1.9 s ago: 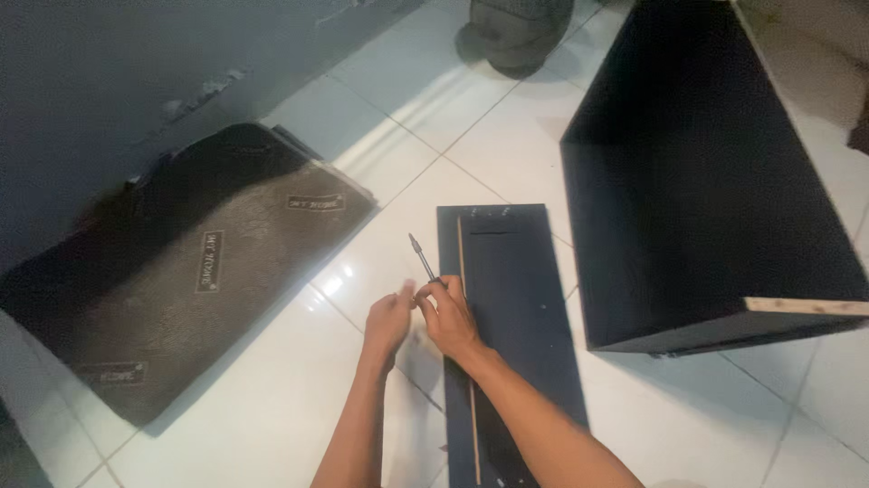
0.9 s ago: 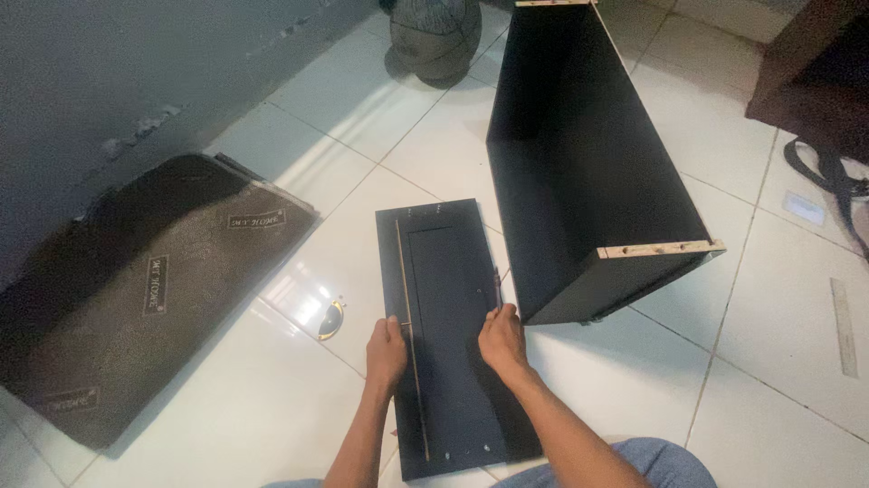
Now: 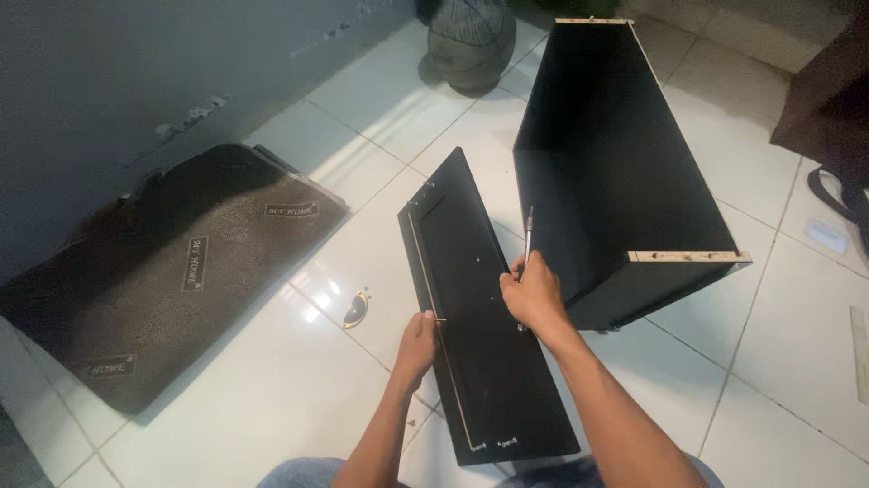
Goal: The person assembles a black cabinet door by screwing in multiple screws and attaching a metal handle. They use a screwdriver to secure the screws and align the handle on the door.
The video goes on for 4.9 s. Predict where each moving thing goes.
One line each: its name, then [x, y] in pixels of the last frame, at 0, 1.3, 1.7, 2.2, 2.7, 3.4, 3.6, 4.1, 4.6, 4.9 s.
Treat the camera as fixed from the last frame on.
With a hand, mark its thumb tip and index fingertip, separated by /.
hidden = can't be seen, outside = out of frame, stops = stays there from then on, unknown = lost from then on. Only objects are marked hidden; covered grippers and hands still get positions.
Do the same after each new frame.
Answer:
black cabinet door panel: [482, 314] [447, 319] [450, 319] [444, 321] [437, 325] [439, 325] [441, 325] [451, 326] stops
black-handled screwdriver: [527, 255] [477, 256] [480, 256] [454, 251] [449, 258] [471, 272] [473, 272] stops
long metal screw: [440, 320] [435, 270] [441, 267] hidden hidden hidden hidden hidden [447, 312] [447, 313]
left hand: [428, 312]/[437, 329] [422, 270]/[429, 282] [430, 265]/[435, 276] [428, 264]/[432, 278] [425, 261]/[432, 293] [409, 290]/[425, 290] [414, 294]/[427, 293] [432, 302]/[434, 302] [441, 311]/[440, 309] [441, 312]/[442, 311]
right hand: [504, 274]/[518, 268] [460, 286]/[474, 275] [460, 288]/[476, 276] [434, 294]/[453, 275] [431, 294]/[449, 282] [440, 290]/[458, 283] [443, 291]/[465, 284] stops

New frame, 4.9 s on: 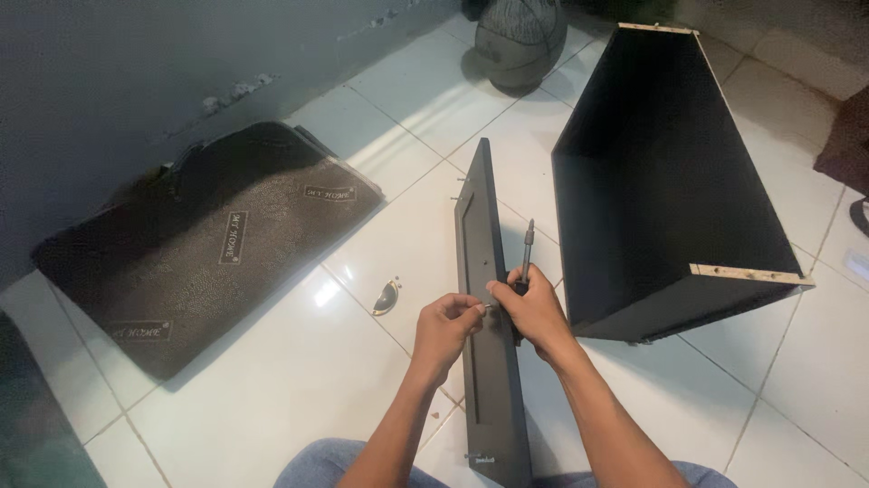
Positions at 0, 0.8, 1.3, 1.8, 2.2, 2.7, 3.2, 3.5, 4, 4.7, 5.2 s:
black cabinet door panel: [490, 325] [486, 325] [482, 314] [481, 311] [484, 321] [482, 319] [476, 310] [477, 311] [480, 306] stops
black-handled screwdriver: [524, 274] [516, 276] [512, 279] [516, 276] [526, 274] [516, 270] [512, 276] [514, 280] [523, 305] [516, 305] [515, 306]
curved metal handle: [386, 298] [386, 298] [388, 293] [435, 251] [503, 249] [495, 241] [488, 254] [482, 259] [502, 281] stops
left hand: [482, 307]/[481, 307] [474, 301]/[477, 304] [395, 302]/[379, 294] [423, 245]/[431, 247] [494, 241]/[491, 255] [489, 245]/[486, 254] [475, 264]/[476, 251] [479, 267]/[465, 250] [480, 279]/[468, 267] stops
right hand: [492, 285]/[506, 286] [483, 283]/[498, 287] [481, 286]/[494, 294] [475, 287]/[500, 281] [476, 287]/[528, 250] [485, 265]/[496, 249] [489, 269]/[486, 260] [491, 273]/[483, 269] [505, 280]/[499, 290] stops

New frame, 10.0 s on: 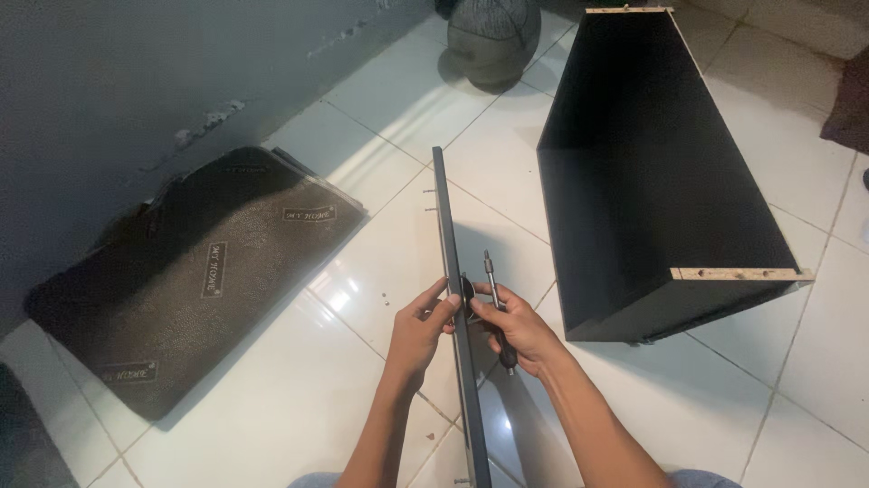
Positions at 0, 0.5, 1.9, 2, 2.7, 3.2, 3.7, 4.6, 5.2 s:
black-handled screwdriver: [497, 308] [494, 303] [475, 298] [475, 300] [488, 306] [486, 303] [495, 307] [498, 290] [503, 286]
left hand: [457, 299]/[450, 281] [456, 300]/[451, 280] [386, 281]/[410, 282] [371, 291]/[375, 289] [387, 306]/[385, 303] [391, 305]/[389, 305] [446, 271]/[453, 269] [467, 286]/[469, 285] [459, 285]/[466, 281]
right hand: [475, 301]/[467, 292] [474, 297]/[466, 283] [447, 300]/[457, 303] [446, 300]/[456, 301] [449, 304]/[479, 289] [448, 302]/[477, 289] [457, 301]/[485, 292] [477, 288]/[477, 278] [480, 285]/[479, 281]

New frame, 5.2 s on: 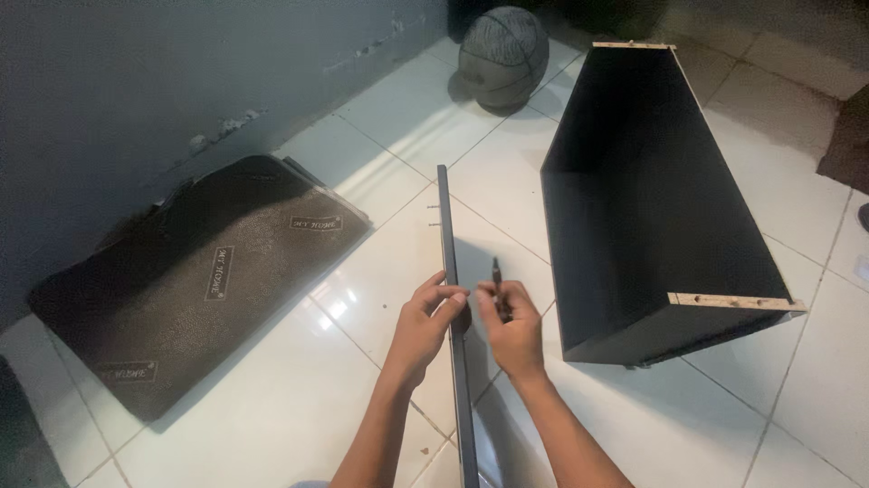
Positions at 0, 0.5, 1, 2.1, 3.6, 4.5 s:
black-handled screwdriver: [501, 301] [508, 353] [529, 354] hidden hidden [506, 381]
left hand: [459, 298]/[466, 294] [451, 304]/[429, 285] [440, 304]/[425, 293] [432, 300]/[433, 290] [431, 299]/[442, 290] [430, 301]/[446, 294]
right hand: [479, 299]/[478, 295] [504, 358]/[508, 358] [522, 357]/[528, 360] [454, 304]/[444, 311] [454, 304]/[441, 303] [456, 320]/[445, 305]

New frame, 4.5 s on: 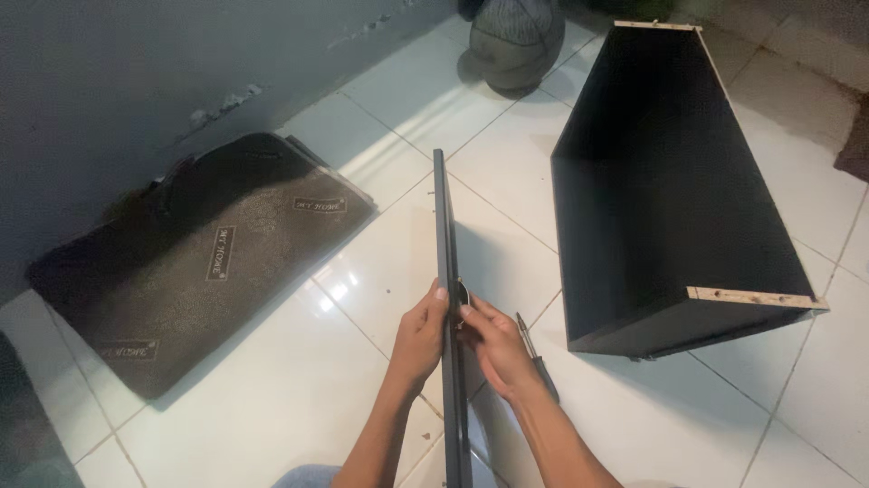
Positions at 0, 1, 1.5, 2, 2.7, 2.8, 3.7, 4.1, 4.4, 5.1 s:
curved metal handle: [463, 298] [492, 299] [495, 306] [482, 305] [471, 298] stops
right hand: [466, 311]/[454, 295] [513, 296]/[509, 281] [501, 288]/[486, 288] [490, 291]/[480, 290] [480, 288]/[470, 290] [480, 287]/[470, 290] [467, 289]/[456, 291] [469, 290]/[460, 290] [467, 290]/[459, 288] [475, 287]/[461, 291]

